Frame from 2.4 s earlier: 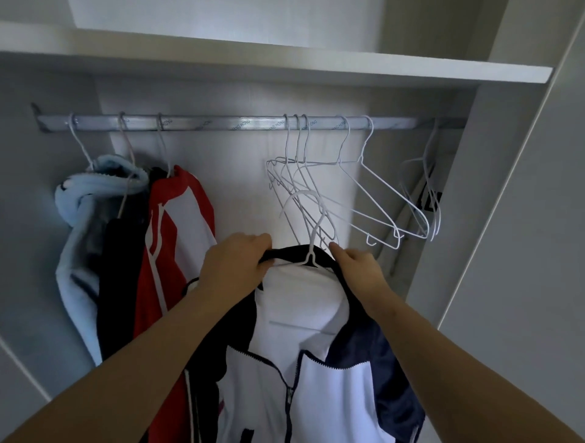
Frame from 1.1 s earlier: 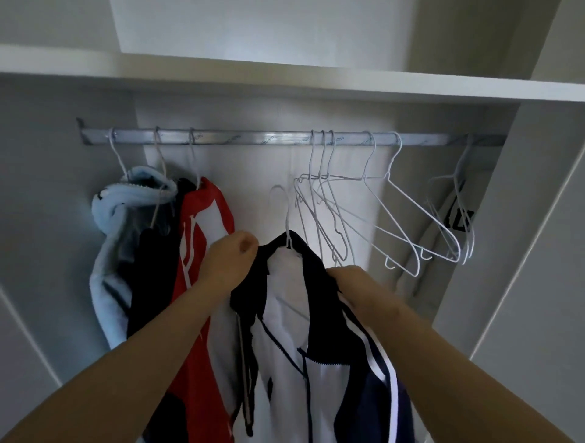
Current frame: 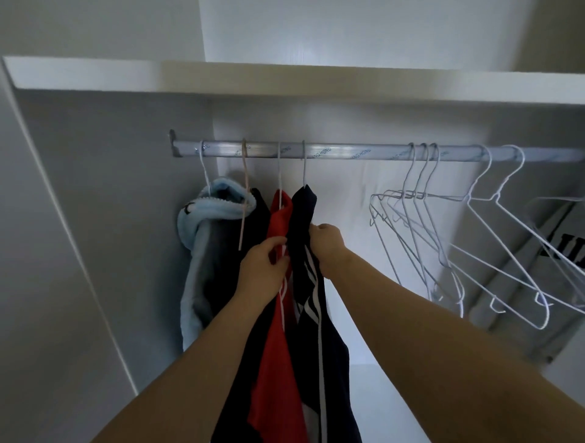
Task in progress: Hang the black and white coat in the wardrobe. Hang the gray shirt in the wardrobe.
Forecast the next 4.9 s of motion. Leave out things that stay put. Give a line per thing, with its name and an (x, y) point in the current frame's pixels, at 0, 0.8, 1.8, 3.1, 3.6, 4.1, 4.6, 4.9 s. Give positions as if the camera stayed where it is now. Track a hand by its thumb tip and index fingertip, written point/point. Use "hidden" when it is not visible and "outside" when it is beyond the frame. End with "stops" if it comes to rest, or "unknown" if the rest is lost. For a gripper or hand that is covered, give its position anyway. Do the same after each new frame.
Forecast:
black and white coat: (315, 320) (303, 298) (303, 298) hidden hidden hidden hidden hidden
white wire hanger: (304, 181) (314, 198) hidden hidden hidden hidden hidden hidden
left hand: (285, 253)/(286, 234) (313, 431)/(319, 424) unknown
right hand: (308, 223)/(304, 236) (352, 438)/outside unknown

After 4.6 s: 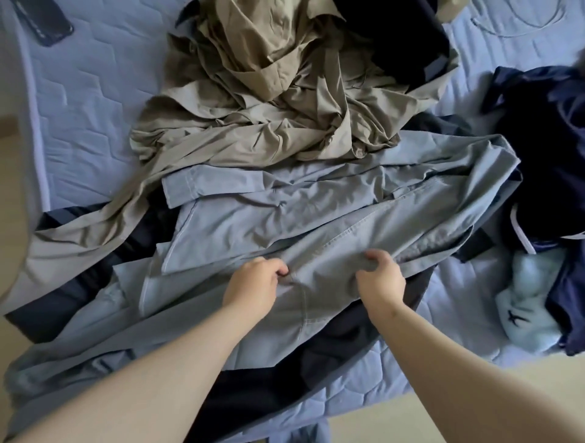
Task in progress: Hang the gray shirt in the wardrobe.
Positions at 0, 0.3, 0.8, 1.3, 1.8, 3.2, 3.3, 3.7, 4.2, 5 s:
gray button-up shirt: (292, 251) (279, 261) (275, 257) (236, 261) (227, 250) hidden hidden hidden hidden hidden
left hand: (270, 269)/(284, 264) (180, 280)/(202, 279) (274, 310)/(279, 269) (123, 240)/(131, 237) (225, 340)/(222, 281) unknown
right hand: (367, 271)/(365, 247) (284, 361)/(272, 368) (346, 262)/(380, 230) (275, 323)/(264, 309) (267, 340)/(261, 292) unknown

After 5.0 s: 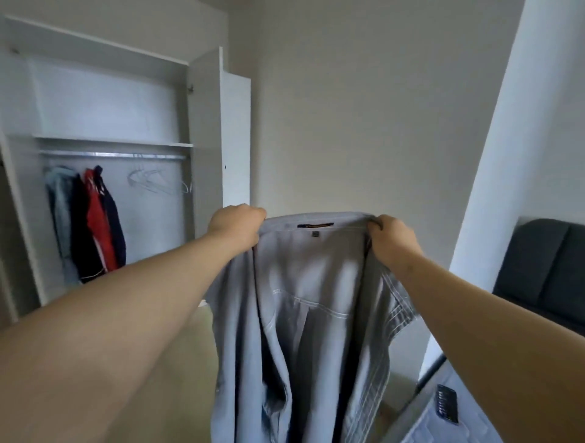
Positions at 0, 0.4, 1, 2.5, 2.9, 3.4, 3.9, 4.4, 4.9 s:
gray button-up shirt: (306, 329) (218, 282) (144, 265) (146, 205) (140, 203) (129, 199) (121, 192) (122, 194) (133, 202)
left hand: (249, 227)/(256, 220) (144, 200)/(154, 202) (105, 199)/(107, 209) (126, 173)/(130, 176) (125, 171)/(124, 176) (117, 170)/(116, 175) (111, 167)/(113, 169) (114, 168)/(115, 170) (127, 171)/(129, 172)
right hand: (373, 221)/(371, 230) (273, 200)/(274, 206) (190, 200)/(191, 210) (155, 189)/(155, 192) (145, 184)/(145, 188) (137, 182)/(141, 180) (130, 176)/(132, 176) (130, 177)/(135, 177) (153, 186)/(157, 189)

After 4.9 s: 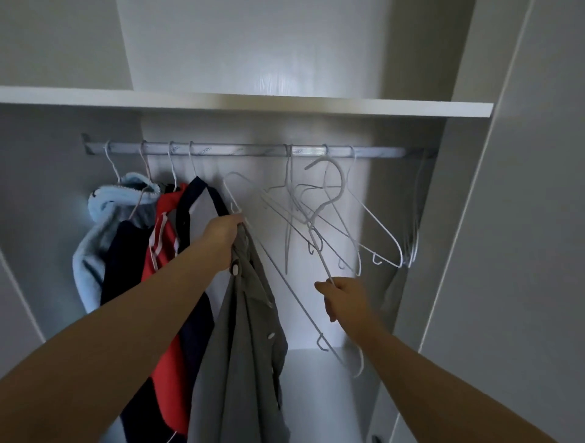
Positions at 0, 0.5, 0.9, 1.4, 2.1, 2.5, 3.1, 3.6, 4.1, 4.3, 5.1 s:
gray button-up shirt: (242, 347) (274, 422) (258, 435) (229, 433) outside outside (278, 404) (224, 391) (206, 425) (217, 439) (244, 437)
white wire hanger: (302, 260) (360, 342) (370, 359) (369, 367) (342, 363) (349, 348) (336, 247) (298, 230) (232, 289) (221, 317) (248, 248)
left hand: (246, 214)/(249, 222) (270, 236)/(271, 248) (237, 247)/(232, 258) (236, 250)/(233, 269) (298, 280)/(313, 285) (331, 322)/(313, 273) (294, 213)/(291, 194) (250, 184)/(257, 167) (169, 238)/(173, 223) (162, 270)/(163, 259) (211, 263)/(206, 251)
right hand: (317, 280)/(330, 302) (364, 326)/(392, 346) (397, 301)/(396, 338) (413, 336)/(431, 354) (358, 298)/(354, 291) (366, 270)/(364, 290) (371, 285)/(386, 312) (315, 342)/(311, 334) (355, 310)/(347, 315) (361, 310)/(374, 328) (272, 328)/(284, 367)

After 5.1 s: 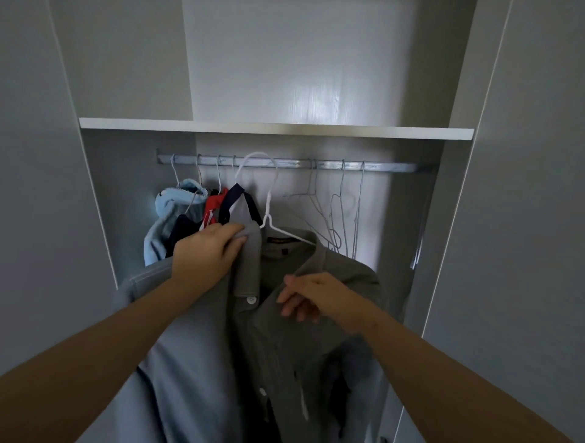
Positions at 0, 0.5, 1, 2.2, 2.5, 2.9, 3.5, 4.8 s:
black and white coat: (238, 206) (238, 206) (238, 206) (238, 206) (191, 203) (192, 202) (203, 216) (209, 282)
gray button-up shirt: (256, 343) (274, 344) (296, 352) (298, 314) (273, 260) (253, 236) (247, 249) (237, 311)
white wire hanger: (269, 230) (298, 245) (325, 254) (285, 235) (262, 191) (249, 167) (242, 176) (232, 199)
left hand: (243, 232)/(240, 228) (270, 244)/(266, 239) (270, 264)/(268, 245) (248, 237)/(255, 235) (231, 205)/(237, 201) (238, 210)/(231, 192) (238, 218)/(240, 202) (215, 434)/(219, 412)
right hand: (279, 278)/(284, 301) (338, 238)/(332, 263) (350, 239)/(354, 271) (307, 254)/(307, 257) (280, 212)/(281, 216) (263, 189)/(263, 191) (258, 204)/(258, 205) (234, 442)/outside

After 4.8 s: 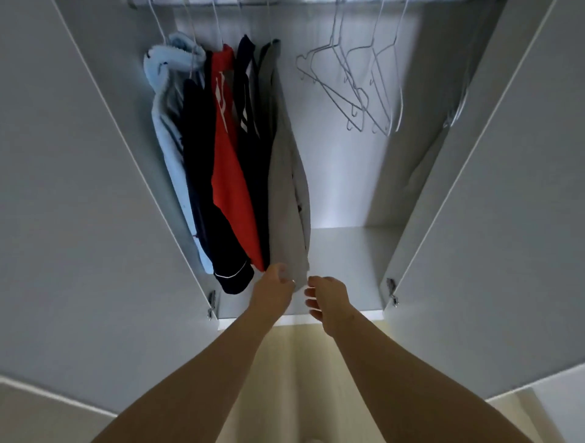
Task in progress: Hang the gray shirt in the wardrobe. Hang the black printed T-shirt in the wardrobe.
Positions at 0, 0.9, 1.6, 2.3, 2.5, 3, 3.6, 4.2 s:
left hand: (290, 279)/(286, 265) outside unknown
right hand: (309, 282)/(306, 285) outside unknown

